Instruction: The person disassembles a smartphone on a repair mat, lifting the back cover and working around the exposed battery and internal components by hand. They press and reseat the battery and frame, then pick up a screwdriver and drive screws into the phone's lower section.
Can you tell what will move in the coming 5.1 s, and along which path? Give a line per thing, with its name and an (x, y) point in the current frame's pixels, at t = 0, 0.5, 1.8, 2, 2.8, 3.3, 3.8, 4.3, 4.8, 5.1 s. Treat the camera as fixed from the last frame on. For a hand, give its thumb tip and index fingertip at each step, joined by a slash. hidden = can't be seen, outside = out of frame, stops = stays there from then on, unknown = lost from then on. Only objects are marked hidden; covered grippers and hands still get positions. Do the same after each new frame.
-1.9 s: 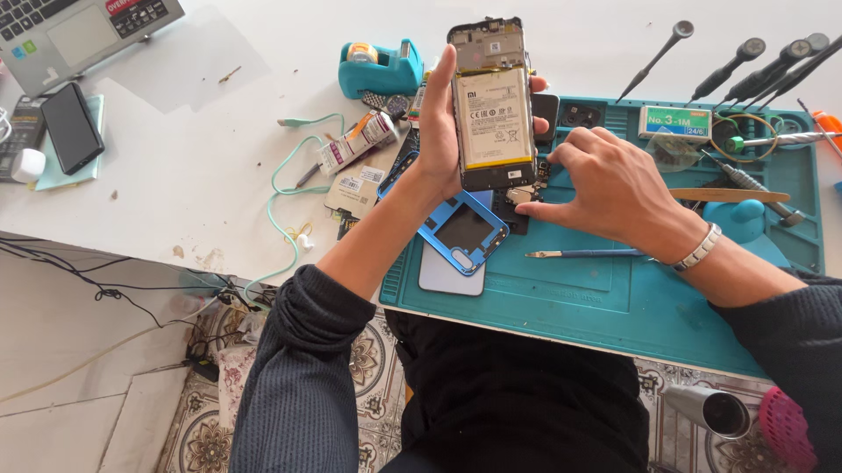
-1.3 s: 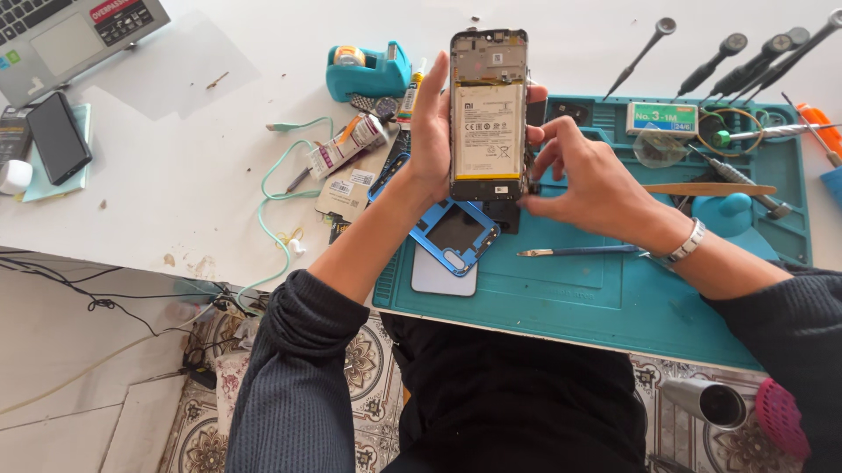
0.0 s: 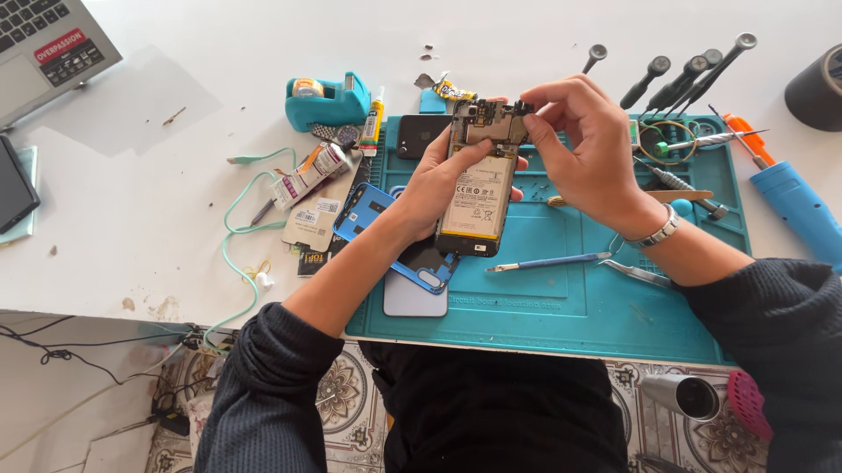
opened smartphone with exposed battery: (482, 179) (476, 175) (475, 182) (475, 181) (476, 180) (477, 179) (476, 181) (477, 183) (481, 183) (492, 198)
phone motherboard: (495, 124) (490, 115) (485, 124) (484, 126) (484, 129) (484, 126) (482, 130) (486, 131) (491, 132) (503, 144)
left hand: (484, 140)/(499, 123) (480, 134)/(498, 127) (466, 124)/(509, 140) (443, 110)/(505, 133) (448, 107)/(505, 131) (457, 109)/(505, 129) (476, 125)/(502, 141) (478, 128)/(498, 149) (484, 133)/(506, 151) (486, 144)/(507, 150)
right hand: (530, 119)/(528, 102) (528, 113)/(528, 100) (514, 132)/(506, 101) (511, 141)/(505, 103) (536, 123)/(511, 113) (528, 122)/(514, 109) (518, 133)/(518, 112) (504, 136)/(525, 137) (504, 136)/(522, 135) (502, 142)/(516, 126)

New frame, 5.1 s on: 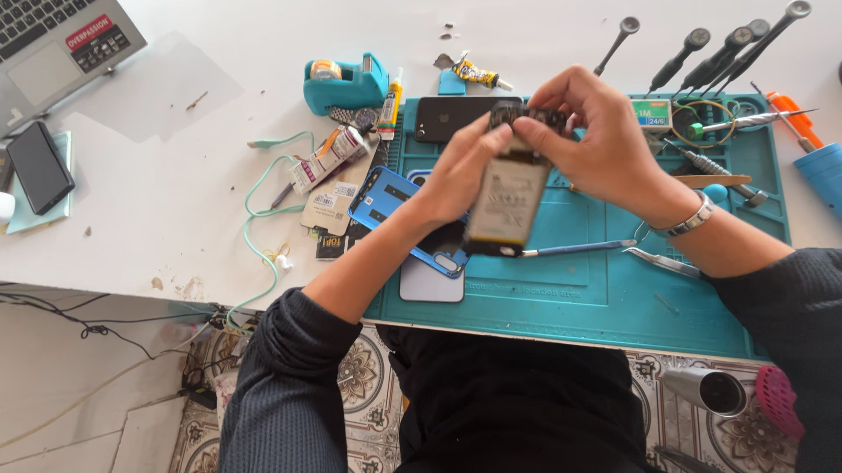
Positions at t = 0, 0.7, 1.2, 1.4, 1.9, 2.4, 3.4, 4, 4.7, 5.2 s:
opened smartphone with exposed battery: (512, 184) (514, 127) (564, 167) (568, 168) (563, 178) (550, 182) (561, 167) (565, 163) (565, 167) (565, 171)
phone motherboard: (525, 127) (493, 82) (529, 142) (531, 144) (523, 150) (510, 162) (521, 145) (526, 142) (526, 145) (523, 153)
left hand: (506, 128)/(528, 133) (473, 94)/(499, 86) (534, 205)/(532, 145) (533, 201)/(517, 182) (505, 178)/(506, 179) (522, 224)/(523, 100) (521, 184)/(518, 102) (527, 191)/(527, 102) (522, 163)/(527, 106) (515, 156)/(518, 113)
right hand: (523, 125)/(539, 108) (507, 179)/(556, 79) (572, 234)/(574, 118) (568, 242)/(577, 123) (564, 244)/(563, 132) (561, 246)/(561, 134) (564, 230)/(580, 119) (569, 223)/(581, 117) (569, 224)/(579, 119) (567, 229)/(573, 125)

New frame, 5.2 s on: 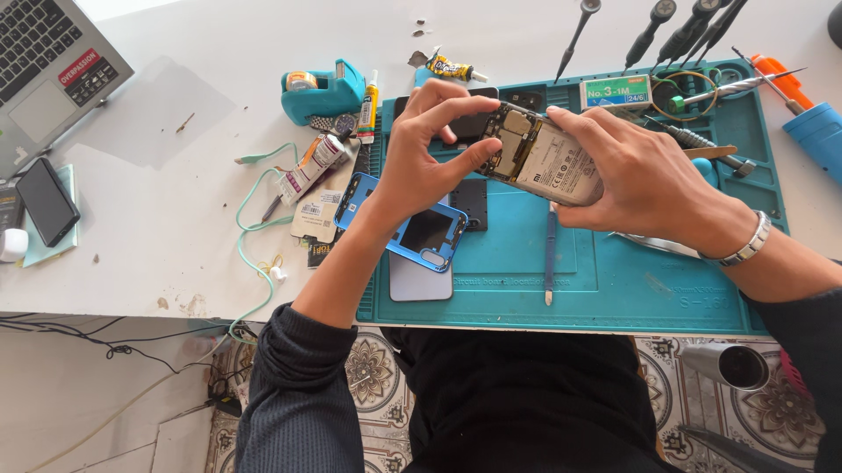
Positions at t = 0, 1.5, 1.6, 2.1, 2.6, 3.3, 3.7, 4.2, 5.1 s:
left hand: (498, 147)/(495, 103) (483, 134)/(480, 127) (487, 137)/(486, 131) (494, 143)/(497, 123) (493, 144)/(495, 119) (494, 152)/(501, 119) stops
right hand: (559, 215)/(554, 109) (557, 218)/(550, 112) (557, 217)/(550, 112) (560, 215)/(553, 111) (561, 214)/(557, 109) (563, 215)/(528, 138) (566, 218)/(531, 145) (562, 220)/(536, 138) (567, 218)/(528, 159)

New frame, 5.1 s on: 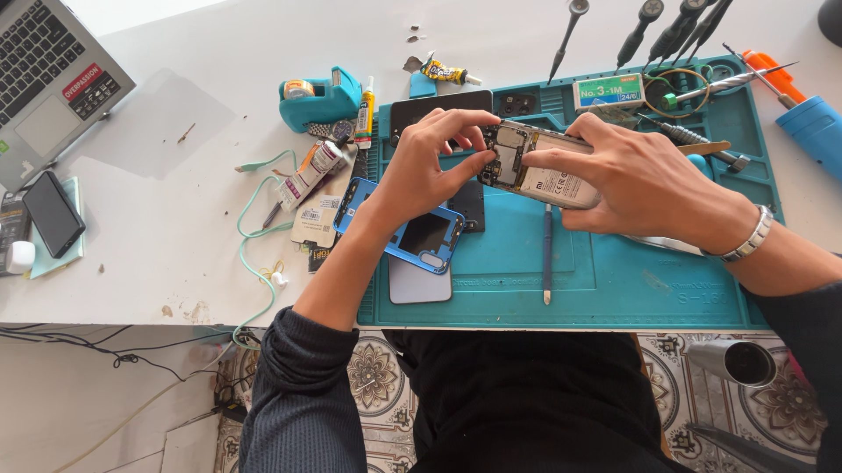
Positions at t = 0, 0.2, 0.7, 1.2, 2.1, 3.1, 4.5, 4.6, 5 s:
opened smartphone with exposed battery: (553, 166) (553, 166) (555, 169) (555, 171) (552, 173) (549, 174) (550, 196) stops
phone motherboard: (507, 155) (507, 154) (509, 159) (509, 160) (507, 162) (501, 163) (495, 186) stops
left hand: (493, 158)/(498, 119) (495, 156)/(500, 119) (500, 162)/(508, 117) (497, 162)/(505, 117) (498, 169)/(505, 118) (500, 156)/(495, 158) (492, 190)/(515, 174) (484, 186)/(510, 175) (480, 192)/(513, 178)
right hand: (566, 217)/(525, 159) (567, 219)/(526, 161) (561, 220)/(525, 162) (561, 224)/(523, 164) (563, 226)/(525, 167) (567, 221)/(516, 166) (573, 239)/(526, 169) stops

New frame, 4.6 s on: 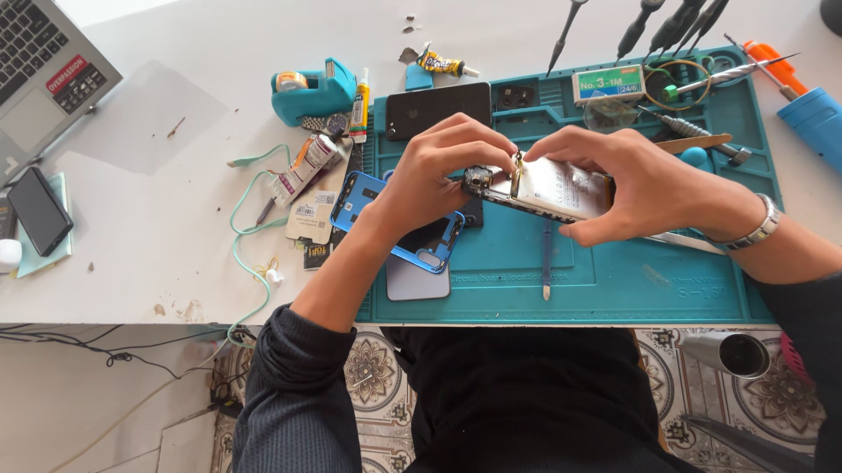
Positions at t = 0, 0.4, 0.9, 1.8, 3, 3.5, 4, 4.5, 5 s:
phone motherboard: (493, 180) (492, 184) (492, 181) (497, 186) (497, 200) stops
left hand: (482, 181)/(509, 169) (477, 186)/(511, 172) (492, 184)/(507, 155) (508, 183)/(504, 159) (493, 187)/(520, 177) (508, 201)/(512, 188) stops
right hand: (568, 233)/(526, 159) (572, 234)/(525, 157) (578, 233)/(525, 159) (580, 237)/(518, 169) (572, 248)/(537, 159) (573, 244)/(536, 154) (573, 243)/(541, 152) stops

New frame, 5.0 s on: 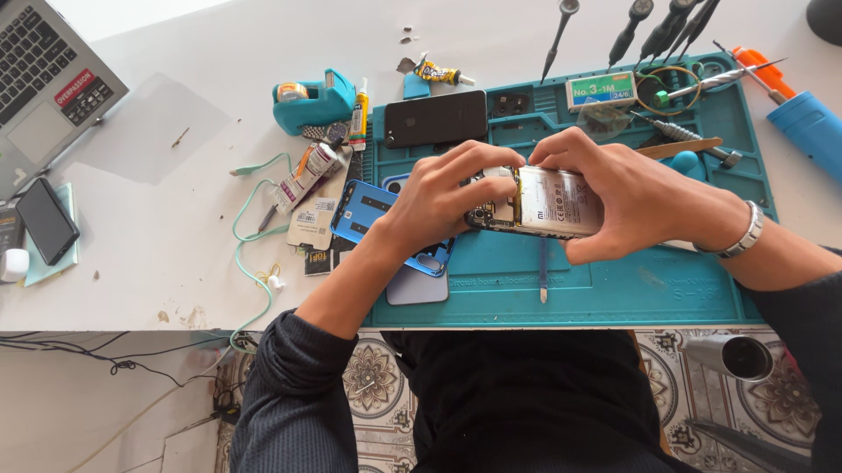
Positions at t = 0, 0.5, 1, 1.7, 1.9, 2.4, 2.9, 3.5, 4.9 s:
opened smartphone with exposed battery: (546, 201) (543, 195) (521, 164) (526, 145) (543, 105) (475, 114) (453, 122) (520, 162) (486, 135)
phone motherboard: (493, 204) (489, 195) (462, 173) (459, 140) (479, 84) (442, 76) (437, 65) (531, 111) (469, 81)
left hand: (508, 208)/(507, 191) (502, 192)/(502, 171) (472, 163)/(472, 147) (504, 217)/(470, 96) (490, 143)/(461, 75) (467, 135)/(467, 103) (450, 113)/(452, 105) (522, 164)/(516, 147) (503, 152)/(482, 121)
right hand: (568, 248)/(541, 154) (562, 242)/(544, 145) (556, 218)/(555, 119) (554, 195)/(599, 92) (556, 166)/(634, 66) (525, 210)/(564, 110) (558, 174)/(564, 169) (558, 161)/(567, 153) (539, 216)/(538, 186)

